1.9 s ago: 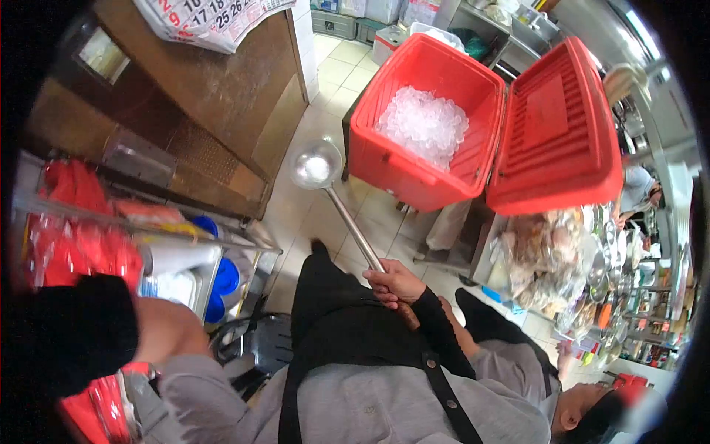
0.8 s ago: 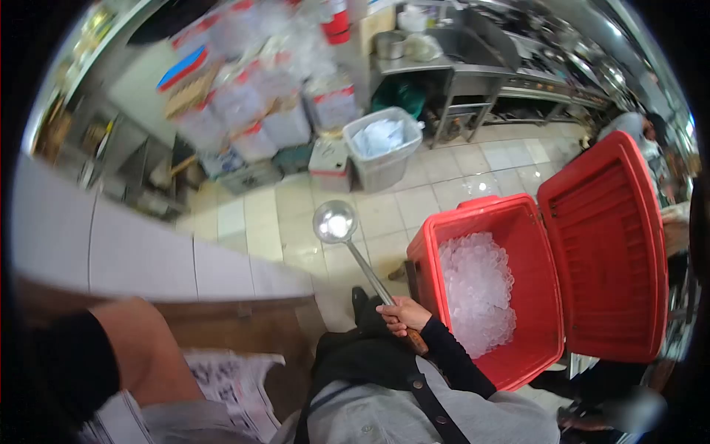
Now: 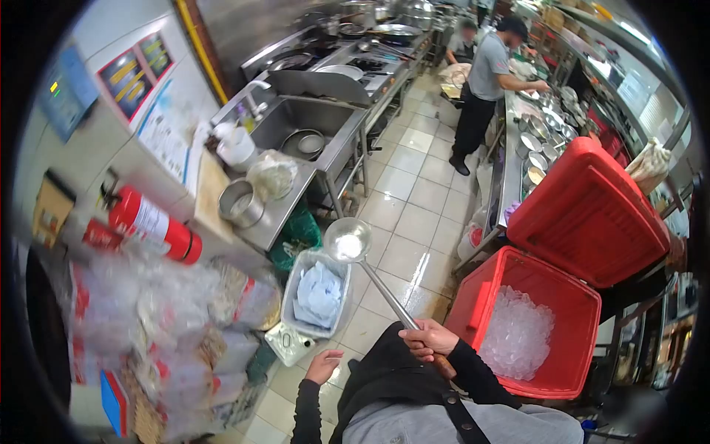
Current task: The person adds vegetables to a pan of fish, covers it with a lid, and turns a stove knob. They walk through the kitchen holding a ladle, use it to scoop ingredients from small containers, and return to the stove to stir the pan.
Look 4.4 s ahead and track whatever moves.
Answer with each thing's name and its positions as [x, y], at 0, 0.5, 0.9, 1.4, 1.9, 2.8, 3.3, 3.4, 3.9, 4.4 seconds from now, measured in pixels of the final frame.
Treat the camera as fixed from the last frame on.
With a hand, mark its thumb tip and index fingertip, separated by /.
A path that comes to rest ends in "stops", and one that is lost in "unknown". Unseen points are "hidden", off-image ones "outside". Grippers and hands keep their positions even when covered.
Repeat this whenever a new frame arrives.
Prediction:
steel ladle with wooden handle: [379, 285] [417, 146] [423, 89] [431, 52] [437, 31] [428, 14] [420, 10] [420, 9] [420, 13] [415, 13]
large domed steel lid: hidden [398, 32] [398, 32] [398, 32] [398, 32] [398, 32] [399, 32] [399, 31] [391, 11] [390, 17]
left hand: [337, 362]/[339, 354] [354, 226]/[358, 224] [376, 137]/[377, 138] [419, 61]/[421, 63] [417, 45]/[418, 47] [398, 25]/[397, 25] [399, 26]/[399, 26] [399, 26]/[399, 25] [391, 6]/[390, 4] [391, 9]/[388, 8]
right hand: [402, 334]/[417, 338] [424, 175]/[435, 181] [428, 103]/[434, 106] [434, 59]/[437, 61] [441, 37]/[443, 38] [434, 18]/[436, 19] [428, 12]/[430, 13] [428, 12]/[431, 13] [426, 16]/[426, 17] [423, 15]/[421, 17]

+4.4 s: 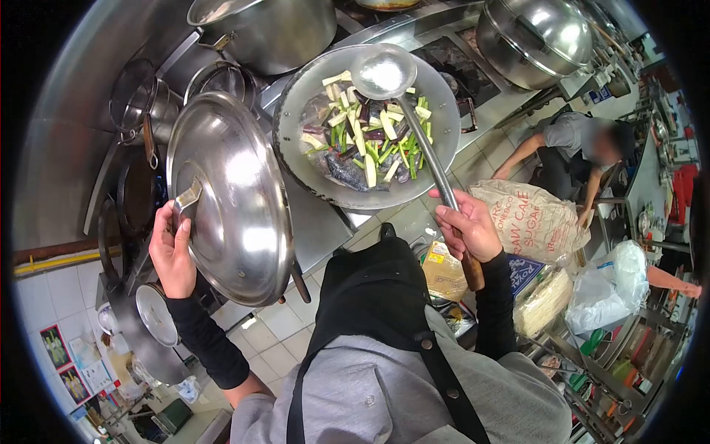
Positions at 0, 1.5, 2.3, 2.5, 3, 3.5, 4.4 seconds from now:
steel ladle with wooden handle: [424, 142] [422, 117] [385, 138] [429, 129] [446, 156] [438, 114] [405, 103]
large domed steel lid: [227, 198] [247, 193] [247, 182] [247, 183] [254, 171] [258, 172] [264, 182]
left hand: [186, 221]/[179, 201] [207, 217]/[200, 203] [205, 207]/[197, 192] [204, 208]/[195, 194] [209, 195]/[202, 181] [212, 198]/[204, 183] [219, 213]/[210, 196]
right hand: [442, 211]/[433, 197] [434, 181]/[427, 173] [425, 218]/[416, 193] [456, 216]/[453, 187] [482, 264]/[480, 230] [460, 181]/[460, 159] [437, 153]/[433, 146]

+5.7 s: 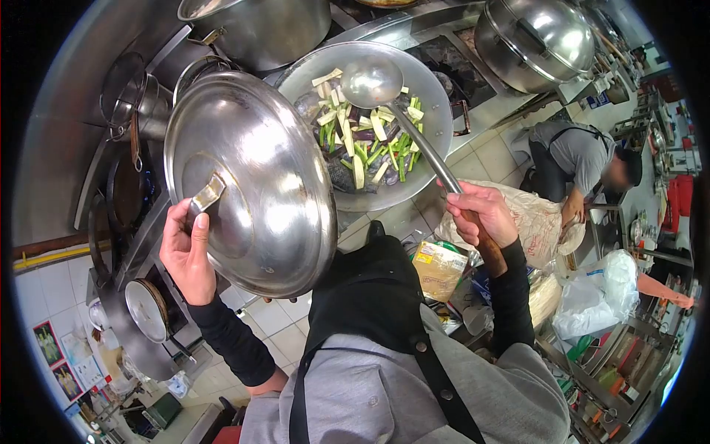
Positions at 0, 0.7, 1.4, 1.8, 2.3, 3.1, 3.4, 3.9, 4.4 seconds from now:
steel ladle with wooden handle: [416, 134] [397, 133] [398, 109] [406, 109] [400, 127] [397, 112] [394, 112] [404, 109] [365, 131]
large domed steel lid: [248, 184] [225, 192] [232, 197] [233, 193] [226, 195] [223, 194] [224, 194] [222, 199] [220, 202]
left hand: [202, 217]/[193, 200] [175, 231]/[165, 215] [182, 238]/[172, 221] [184, 233]/[173, 217] [174, 237]/[164, 219] [172, 236]/[163, 217] [172, 236]/[162, 218] [174, 240]/[163, 223] [170, 243]/[160, 226]
right hand: [455, 198]/[442, 189] [440, 209]/[434, 177] [420, 160]/[418, 147] [423, 154]/[418, 151] [427, 184]/[424, 182] [417, 165]/[416, 154] [414, 163]/[411, 151] [416, 162]/[414, 161] [391, 189]/[388, 168]

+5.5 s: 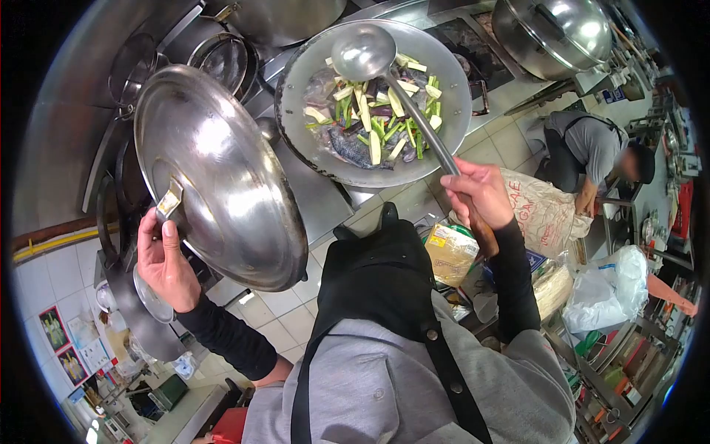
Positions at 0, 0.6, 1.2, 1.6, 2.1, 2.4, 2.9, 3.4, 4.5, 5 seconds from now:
steel ladle with wooden handle: [413, 110] [408, 138] [415, 84] [422, 99] [431, 89] [419, 128] [406, 153] [431, 81] [472, 144] [479, 133]
large domed steel lid: [220, 179] [215, 181] [222, 177] [225, 177] [224, 177] [219, 176] [218, 176] [218, 179] [260, 157] [287, 133]
left hand: [166, 224]/[156, 208] [163, 229]/[153, 211] [168, 224]/[157, 207] [169, 223]/[159, 206] [170, 222]/[159, 205] [166, 222]/[156, 205] [164, 222]/[155, 206] [165, 226]/[154, 210] [202, 190]/[194, 172] [238, 144]/[232, 126]
right hand: [448, 182]/[441, 171] [451, 226]/[449, 189] [440, 136]/[440, 124] [439, 137]/[436, 119] [446, 139]/[443, 136] [451, 192]/[443, 180] [448, 239]/[445, 204] [448, 133]/[445, 118] [507, 232]/[503, 205] [503, 236]/[510, 200]

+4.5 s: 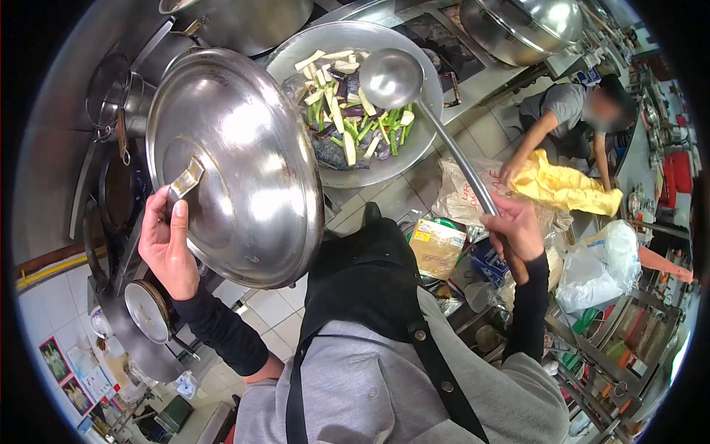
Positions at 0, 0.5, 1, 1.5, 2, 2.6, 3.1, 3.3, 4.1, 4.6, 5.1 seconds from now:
steel ladle with wooden handle: [443, 134] [449, 123] [458, 103] [490, 100] [480, 93] [461, 89] [364, 86] [232, 165] [184, 352] [218, 340] [222, 338]
large domed steel lid: [234, 168] [259, 141] [326, 101] [351, 96] [348, 98] [342, 106] [325, 113] stops
left hand: [180, 204]/[171, 188] [210, 156]/[204, 139] [314, 83]/[305, 74] [358, 79]/[348, 71] [355, 85]/[347, 76] [351, 96]/[350, 85] [344, 227]/[349, 199] [283, 287]/[276, 255] [197, 359]/[193, 349] [222, 345]/[215, 334] [226, 342]/[217, 332]
right hand: [487, 219]/[480, 192] [483, 222]/[487, 186] [474, 201]/[482, 169] [494, 177]/[485, 161] [481, 179]/[478, 165] [466, 176]/[465, 162] [408, 190]/[407, 175] [331, 260]/[330, 241] [343, 266]/[348, 272] [398, 173]/[402, 178] [368, 171]/[368, 174]

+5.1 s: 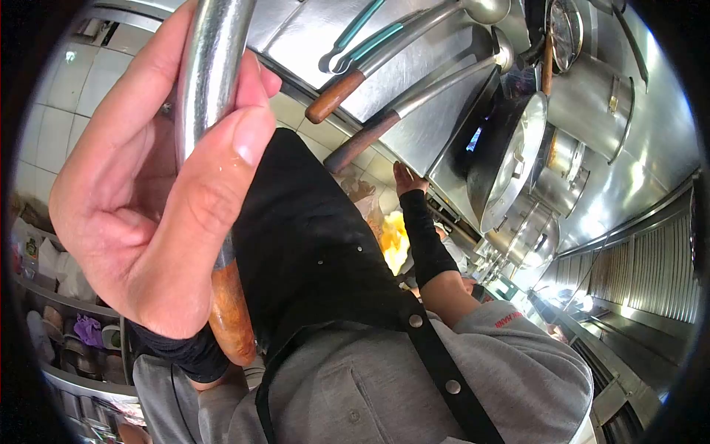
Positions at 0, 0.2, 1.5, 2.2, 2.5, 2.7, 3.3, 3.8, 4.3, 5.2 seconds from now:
steel ladle with wooden handle: [211, 67] [198, 58] [203, 38] [165, 39] hidden hidden hidden hidden hidden hidden
left hand: [237, 123]/[232, 9] [215, 107]/[221, 3] [207, 87]/[240, 7] [179, 98]/outside unknown
right hand: [427, 171]/[411, 164] [431, 168]/[419, 157] [425, 168]/[421, 163] [393, 186]/[378, 196] [342, 239]/[366, 232] [193, 413]/[245, 383] unknown

